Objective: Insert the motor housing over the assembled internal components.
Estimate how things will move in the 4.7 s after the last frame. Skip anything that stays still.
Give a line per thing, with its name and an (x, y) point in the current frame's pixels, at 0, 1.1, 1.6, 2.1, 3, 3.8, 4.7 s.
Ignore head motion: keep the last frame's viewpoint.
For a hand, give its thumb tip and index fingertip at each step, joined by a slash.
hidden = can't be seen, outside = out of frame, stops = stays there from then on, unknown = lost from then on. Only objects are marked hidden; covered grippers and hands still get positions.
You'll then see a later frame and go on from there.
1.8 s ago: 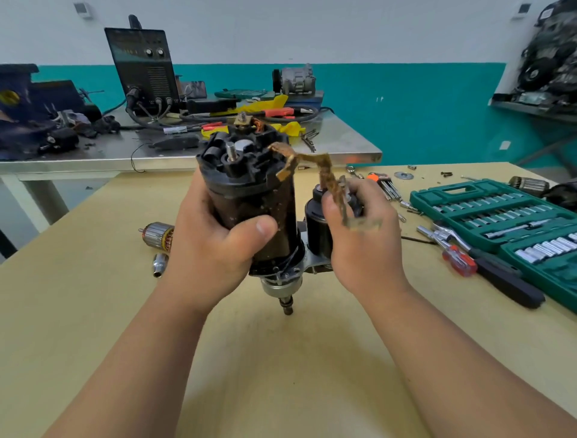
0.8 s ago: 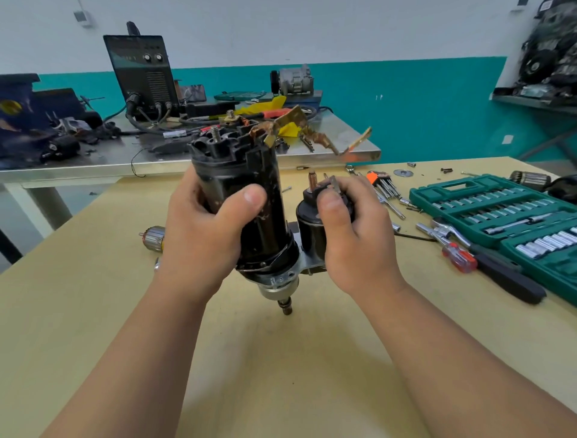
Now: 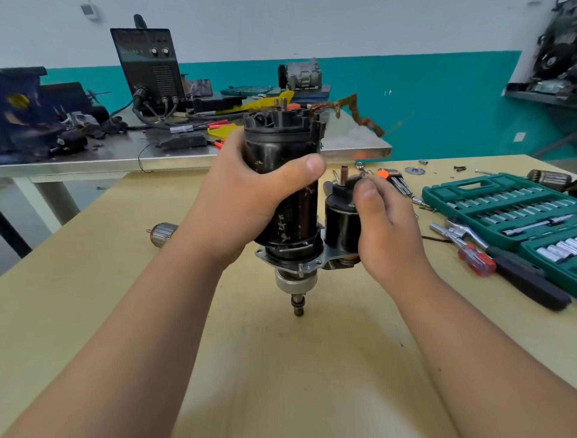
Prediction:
black cylindrical motor housing: (284, 181) (269, 194) (248, 190) (275, 204) (291, 203) (297, 194) (295, 214)
starter drive assembly with solenoid: (317, 257) (312, 264) (307, 258) (309, 269) (316, 268) (319, 265) (322, 278)
left hand: (322, 167)/(291, 135) (262, 155)/(280, 157) (207, 146)/(253, 161) (254, 145)/(285, 172) (297, 172)/(294, 155) (332, 185)/(287, 141) (315, 195)/(296, 178)
right hand: (361, 181)/(346, 197) (350, 189)/(333, 189) (346, 183)/(331, 199) (340, 177)/(343, 219) (359, 183)/(341, 194) (363, 181)/(342, 187) (364, 181)/(344, 188)

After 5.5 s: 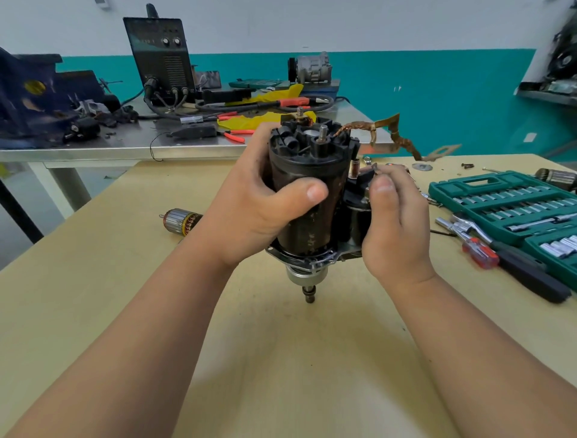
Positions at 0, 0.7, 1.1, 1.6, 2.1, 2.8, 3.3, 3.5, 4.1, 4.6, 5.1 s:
black cylindrical motor housing: (310, 190) (314, 183) (316, 182) (311, 185) (304, 189) (312, 186) (278, 184) (296, 193) (320, 196) (317, 194) (321, 205)
starter drive assembly with solenoid: (329, 256) (331, 247) (330, 247) (329, 250) (327, 256) (332, 250) (316, 249) (277, 273) (291, 264) (289, 258) (288, 263)
left hand: (341, 181)/(311, 144) (333, 168)/(321, 141) (355, 169)/(326, 141) (347, 169)/(321, 145) (339, 177)/(311, 147) (344, 190)/(320, 146) (309, 168)/(298, 163) (294, 218)/(308, 221) (269, 186)/(278, 186) (260, 183)/(275, 197) (252, 180)/(277, 183)
right hand: (376, 174)/(356, 179) (378, 160)/(362, 190) (376, 164)/(355, 174) (378, 166)/(357, 174) (371, 168)/(356, 178) (361, 170)/(345, 178) (372, 167)/(338, 184) (326, 133)/(308, 130) (294, 162)/(299, 154) (284, 161)/(305, 139) (287, 195)/(316, 142)

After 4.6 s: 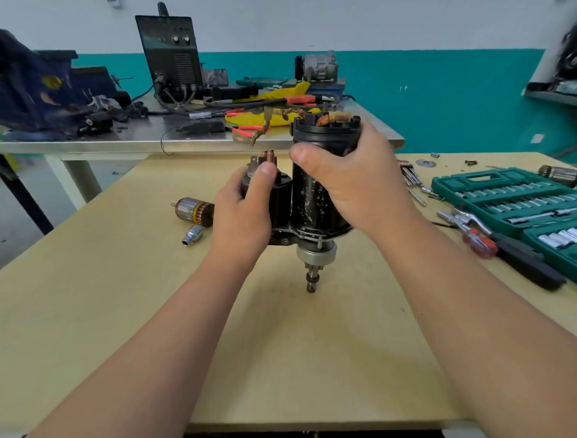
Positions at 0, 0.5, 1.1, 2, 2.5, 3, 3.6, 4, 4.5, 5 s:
black cylindrical motor housing: (323, 179) (327, 187) (337, 184) (315, 174) (315, 201) (330, 211) (326, 217) (326, 216) (331, 216) (352, 178)
starter drive assembly with solenoid: (296, 238) (294, 245) (298, 241) (291, 234) (300, 257) (318, 262) (322, 260) (325, 257) (323, 265) (313, 237)
left hand: (270, 167)/(284, 182) (263, 164)/(285, 171) (281, 164)/(293, 181) (265, 166)/(265, 151) (282, 192)/(276, 176) (327, 249)/(321, 227) (331, 241)/(322, 233) (328, 234)/(318, 233) (333, 248)/(306, 238) (312, 207)/(291, 179)
right hand: (293, 147)/(312, 128) (296, 176)/(324, 129) (307, 181)/(341, 119) (294, 159)/(298, 134) (293, 174)/(299, 186) (320, 191)/(329, 203) (311, 192)/(306, 210) (310, 194)/(307, 215) (319, 199)/(317, 197) (339, 174)/(340, 142)

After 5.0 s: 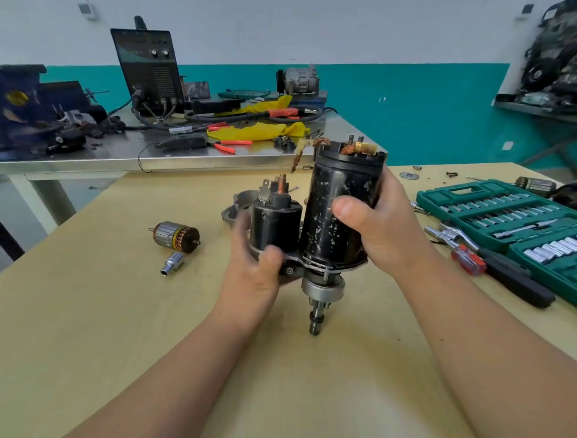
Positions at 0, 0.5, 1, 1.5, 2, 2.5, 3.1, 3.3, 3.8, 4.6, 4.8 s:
black cylindrical motor housing: (341, 206) (336, 213) (328, 230) (321, 235) (323, 239) (313, 253) (302, 258) (305, 256) (307, 251) (314, 253) (313, 252)
starter drive assembly with solenoid: (302, 268) (293, 275) (278, 274) (273, 280) (273, 278) (272, 266) (261, 282) (267, 283) (266, 283) (279, 285) (278, 283)
left hand: (300, 242)/(277, 204) (286, 217)/(297, 214) (270, 214)/(282, 229) (265, 208)/(274, 223) (268, 210)/(268, 218) (288, 225)/(264, 216) (249, 220)/(250, 230) (257, 216)/(254, 233) (262, 233)/(275, 247) (275, 231)/(267, 245) (272, 228)/(266, 247)
right hand: (327, 203)/(326, 167) (314, 205)/(312, 177) (318, 213)/(317, 197) (303, 217)/(310, 203) (314, 221)/(313, 205) (304, 228)/(298, 235) (300, 245)/(339, 272) (294, 281)/(297, 263) (296, 276)/(293, 260) (306, 282)/(302, 269) (295, 279)/(304, 271)

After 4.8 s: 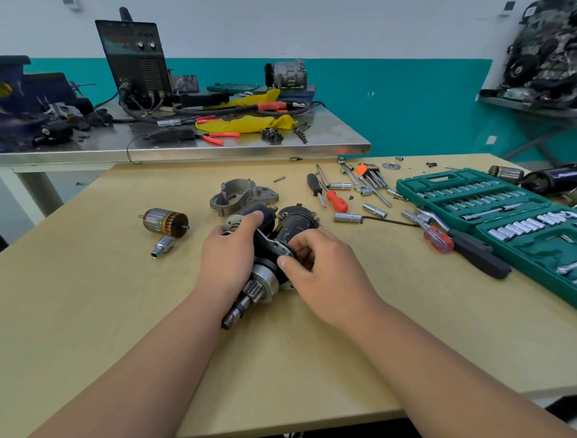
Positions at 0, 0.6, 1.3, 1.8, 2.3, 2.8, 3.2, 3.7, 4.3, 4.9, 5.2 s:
black cylindrical motor housing: (293, 230) (293, 225) (277, 211) (275, 215) (271, 217) (268, 214) (269, 214) (268, 214) (269, 216) (259, 213) (258, 212)
starter drive assembly with solenoid: (261, 259) (267, 258) (289, 245) (289, 249) stops
red-handled screwdriver: (435, 237) (435, 237) (435, 237) (388, 235) (316, 233) (312, 237) (310, 240) (308, 243) (305, 244) (302, 235) (302, 234)
left hand: (256, 209)/(250, 228) (253, 212)/(245, 230) (280, 224)/(277, 226) (279, 222)/(274, 227) (280, 223)/(274, 227) (285, 220)/(269, 235) (285, 224)/(266, 240) (284, 225)/(268, 241) stops
right hand: (277, 255)/(285, 248) (283, 250)/(287, 246) (308, 212)/(300, 209) (416, 216)/(419, 214) (305, 233)/(299, 226) (306, 233)/(295, 223) (306, 234)/(293, 226) (305, 238)/(293, 230) (304, 238)/(295, 234) (306, 232)/(295, 232) (305, 228)/(299, 233)

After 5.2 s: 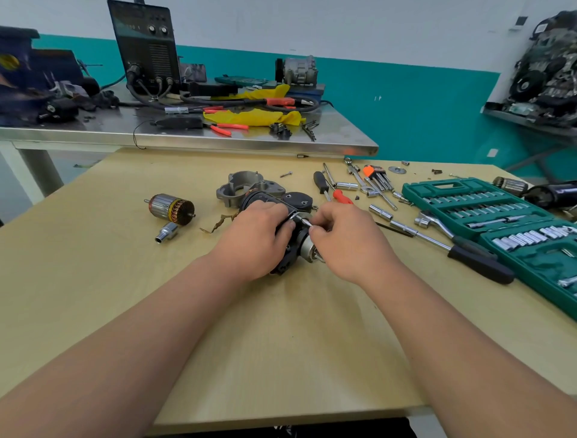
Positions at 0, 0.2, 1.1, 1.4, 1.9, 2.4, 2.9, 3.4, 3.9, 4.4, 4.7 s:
black cylindrical motor housing: (269, 204) (269, 204) (275, 204) (273, 211) (290, 189) (345, 186) (352, 188) (357, 179) (342, 189) (352, 190) (354, 191)
starter drive assembly with solenoid: (294, 244) (294, 244) (286, 244) (282, 245) (289, 243) (302, 240) (307, 236) (313, 231) (310, 233) (312, 238) (315, 236)
red-handled screwdriver: (316, 228) (312, 228) (377, 264) stops
left hand: (292, 219)/(280, 231) (291, 219)/(279, 230) (281, 223)/(275, 227) (255, 210)/(248, 216) (260, 191)/(252, 203) (293, 183)/(274, 169) (312, 168)/(295, 169) (324, 157)/(305, 158) (309, 165)/(296, 171) (293, 170)/(284, 172) (297, 169)/(286, 169)
right hand: (314, 224)/(308, 228) (315, 224)/(311, 230) (343, 205)/(341, 210) (257, 196)/(271, 218) (275, 171)/(280, 173) (319, 181)/(336, 147) (322, 178)/(349, 139) (339, 162)/(342, 143) (335, 162)/(327, 167) (363, 146)/(343, 166) (371, 162)/(338, 173)

